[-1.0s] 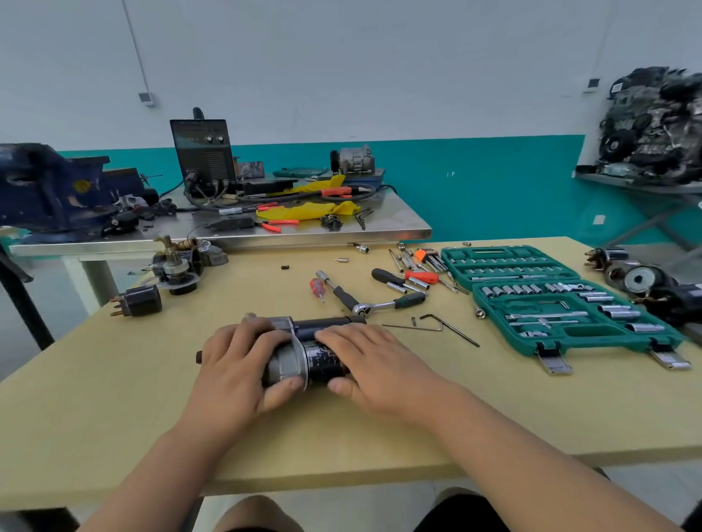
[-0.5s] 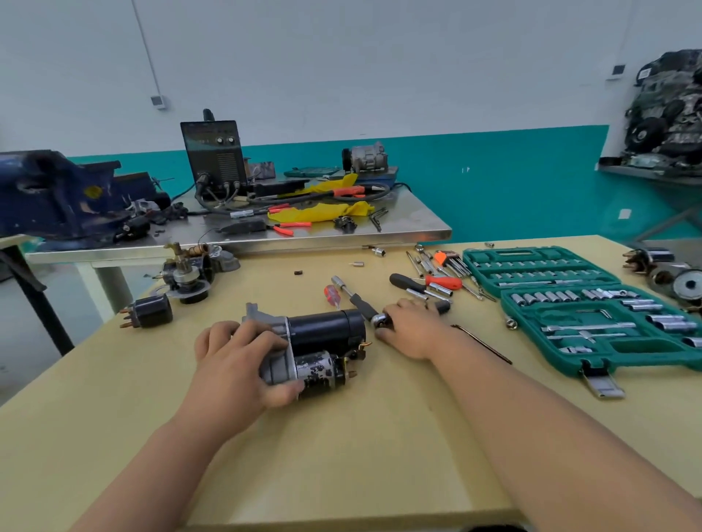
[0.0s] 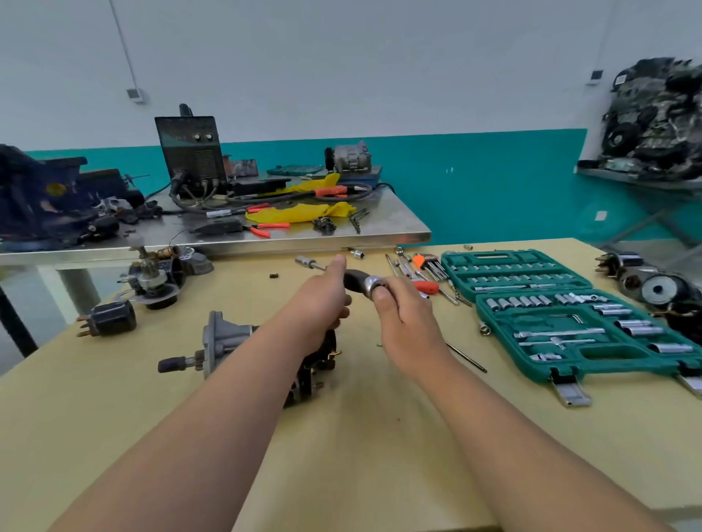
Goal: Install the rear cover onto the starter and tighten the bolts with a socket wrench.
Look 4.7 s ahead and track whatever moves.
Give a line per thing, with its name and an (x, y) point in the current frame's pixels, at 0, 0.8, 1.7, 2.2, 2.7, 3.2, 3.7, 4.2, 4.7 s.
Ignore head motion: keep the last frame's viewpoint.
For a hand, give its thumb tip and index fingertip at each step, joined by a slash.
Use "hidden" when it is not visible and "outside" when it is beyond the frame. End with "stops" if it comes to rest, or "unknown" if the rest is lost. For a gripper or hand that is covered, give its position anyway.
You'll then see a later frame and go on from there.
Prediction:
black and silver starter motor: (247, 351) (247, 351) (247, 351) (247, 351) (247, 351) (247, 351) (216, 386) (260, 375) (287, 377)
ratchet wrench with dark green handle: (380, 290) (471, 337) (455, 338) (478, 327) stops
black-handled socket driver: (342, 275) (426, 305) (448, 302) (463, 300) (445, 299) stops
small translucent red screwdriver: (308, 301) (308, 301) (308, 301) (308, 301) (308, 301) (308, 301) (309, 302) (353, 298) (406, 301)
long black hex key: (463, 355) (463, 355) (433, 332) (438, 316) (435, 322) (438, 325) (442, 327) (442, 327) hidden
small thin hex key: hidden hidden hidden (424, 336) (429, 329) (433, 326) (437, 322) (437, 322) hidden
left hand: (341, 258)/(353, 286) (428, 314)/(424, 323) (416, 328)/(412, 327) (399, 333)/(393, 318) (427, 339)/(429, 332) (379, 307)/(370, 288) (273, 325)/(238, 339) (253, 324)/(269, 307) (315, 324)/(287, 326)
right hand: (377, 288)/(367, 296) (451, 299)/(451, 310) (449, 310)/(452, 285) (430, 343)/(432, 334) (442, 337)/(447, 314) (432, 332)/(435, 294) (317, 297)/(331, 310) (370, 312)/(361, 299) (422, 315)/(423, 316)

